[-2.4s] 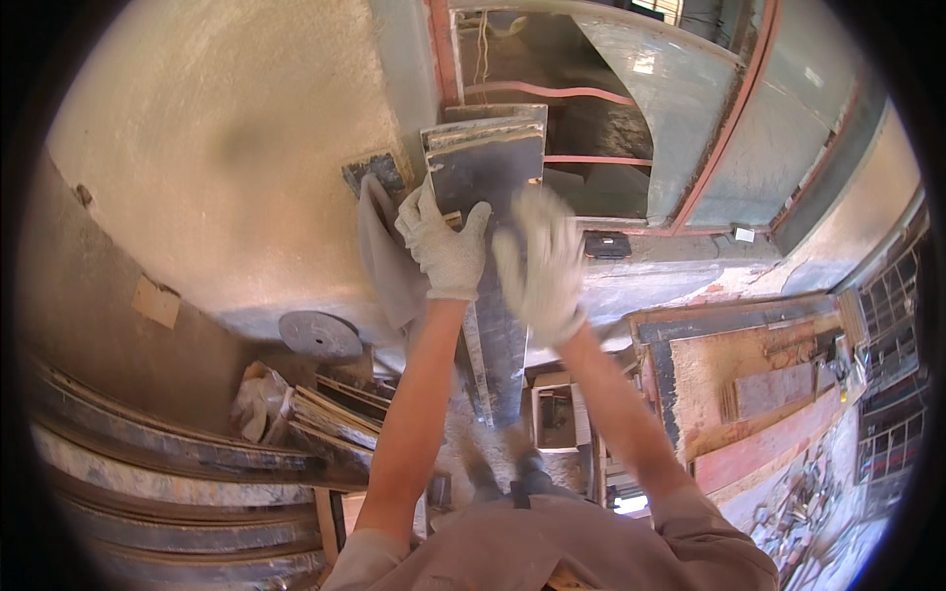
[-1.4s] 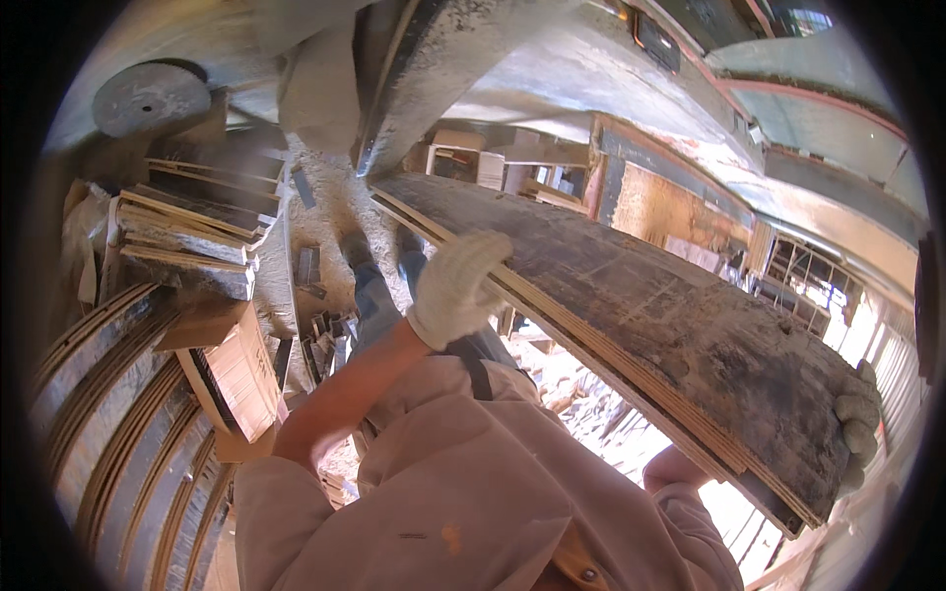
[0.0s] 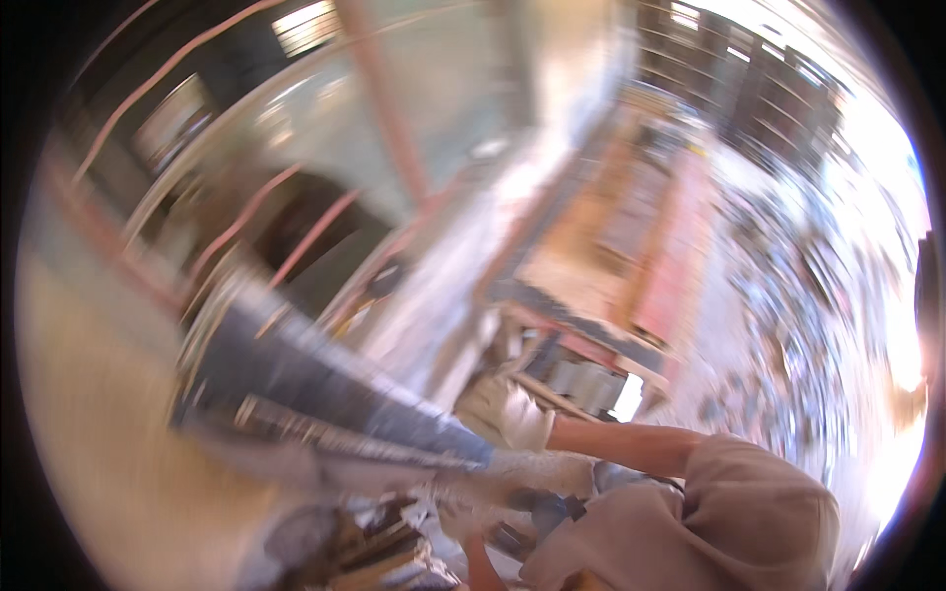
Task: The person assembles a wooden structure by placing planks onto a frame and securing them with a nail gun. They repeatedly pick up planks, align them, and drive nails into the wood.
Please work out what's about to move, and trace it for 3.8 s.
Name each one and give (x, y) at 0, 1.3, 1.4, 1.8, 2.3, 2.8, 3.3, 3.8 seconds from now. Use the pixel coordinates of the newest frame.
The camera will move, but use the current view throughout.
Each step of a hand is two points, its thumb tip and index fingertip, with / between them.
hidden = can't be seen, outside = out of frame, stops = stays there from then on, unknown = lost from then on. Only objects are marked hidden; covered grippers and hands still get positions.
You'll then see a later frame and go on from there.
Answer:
long thin plywood strip: hidden (609, 167) (609, 167) (609, 167) (609, 167) (609, 167) (618, 162) (664, 127)
left hand: (455, 506)/(444, 509) (681, 250)/(676, 250) (677, 232)/(669, 232) (657, 198)/(640, 208) (661, 171)/(658, 183) (634, 161)/(627, 161) (614, 170)/(607, 168) (659, 159)/(657, 149)
right hand: (471, 422)/(470, 411) (788, 369)/(788, 380) (789, 355)/(791, 366) (766, 218)/(767, 224) (677, 155)/(671, 148) (680, 148)/(677, 147) (684, 146)/(681, 141) (673, 123)/(666, 117)

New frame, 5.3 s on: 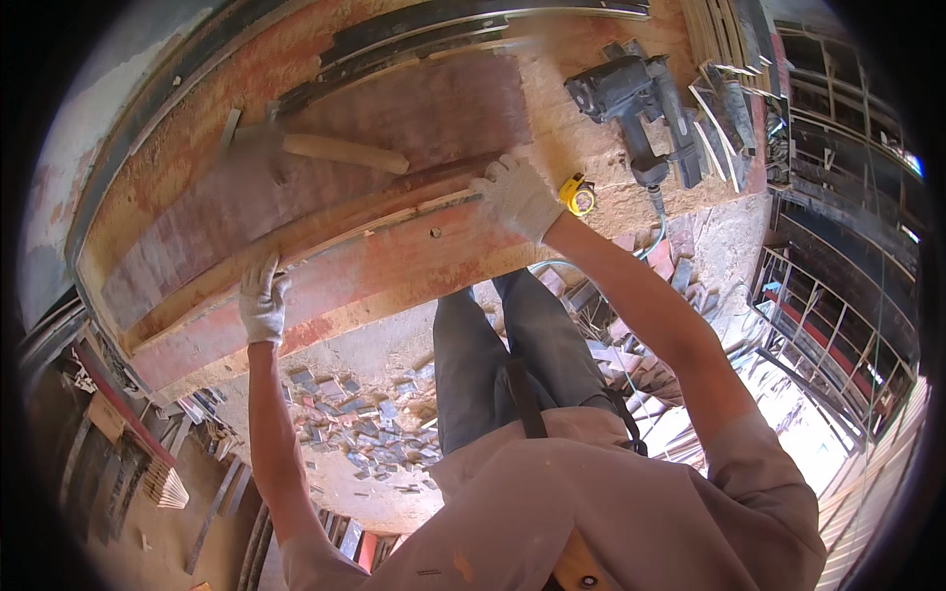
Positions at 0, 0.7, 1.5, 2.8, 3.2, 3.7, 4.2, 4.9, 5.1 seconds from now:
long thin plywood strip: (333, 242) (335, 239) (325, 231) (285, 273) (275, 287) (285, 273) (313, 250) (315, 245) (314, 242)
yellow tape measure: (578, 195) (578, 195) (540, 296) (496, 221) (487, 211) (594, 203) (595, 164) stops
left hand: (282, 280)/(275, 254) (259, 276)/(254, 258) (527, 299)/(519, 285) (333, 247)/(328, 241) (330, 255)/(327, 234) (323, 247)/(321, 227) stops
right hand: (485, 214)/(477, 181) (468, 194)/(465, 166) (548, 318)/(526, 248) (486, 194)/(484, 191) (481, 182)/(479, 186) (577, 193)/(584, 198) (583, 158)/(595, 161) (575, 158)/(586, 160) (570, 164)/(575, 151)

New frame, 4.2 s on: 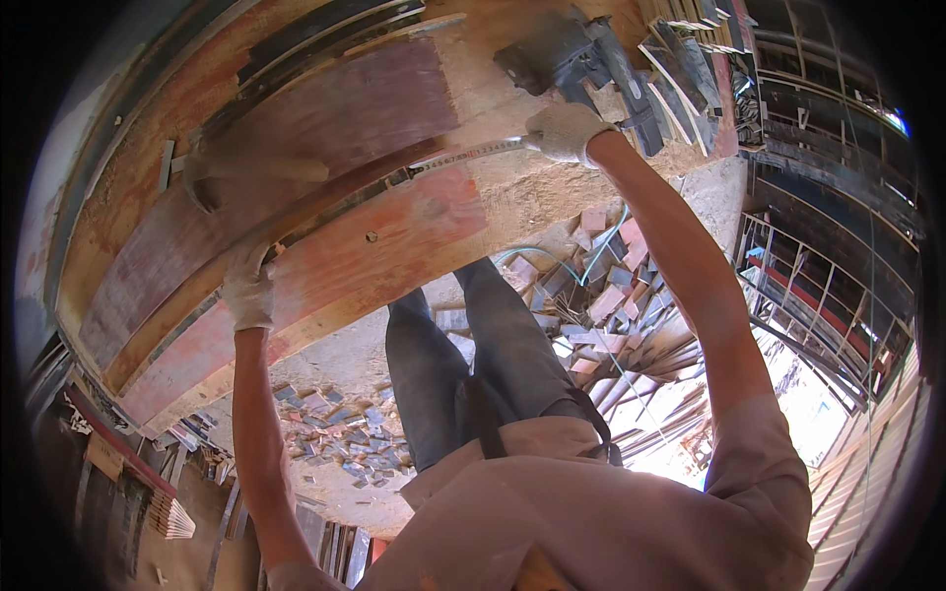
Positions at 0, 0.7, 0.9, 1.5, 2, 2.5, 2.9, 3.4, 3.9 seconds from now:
black pneumatic nail gun: (576, 71) (576, 71) (576, 71) (576, 71) (576, 71) (571, 70) (596, 57) (480, 226) (453, 230)
long thin plywood strip: (254, 269) (255, 263) (254, 260) (224, 278) (233, 276) (236, 279) (235, 280) (229, 281) (225, 287)
left hand: (266, 266)/(265, 241) (265, 263)/(267, 243) (266, 265)/(269, 245) (269, 268)/(270, 243) (303, 252)/(299, 231) (341, 221)/(338, 221) (341, 220)/(340, 220) (346, 214)/(346, 216) (348, 213)/(348, 215)
right hand: (529, 137)/(543, 139) (520, 138)/(533, 139) (514, 144)/(520, 131) (402, 196)/(402, 167) (412, 204)/(411, 183) (539, 106)/(602, 80) (590, 78)/(601, 79) (492, 216)/(501, 223) (462, 210)/(453, 215)

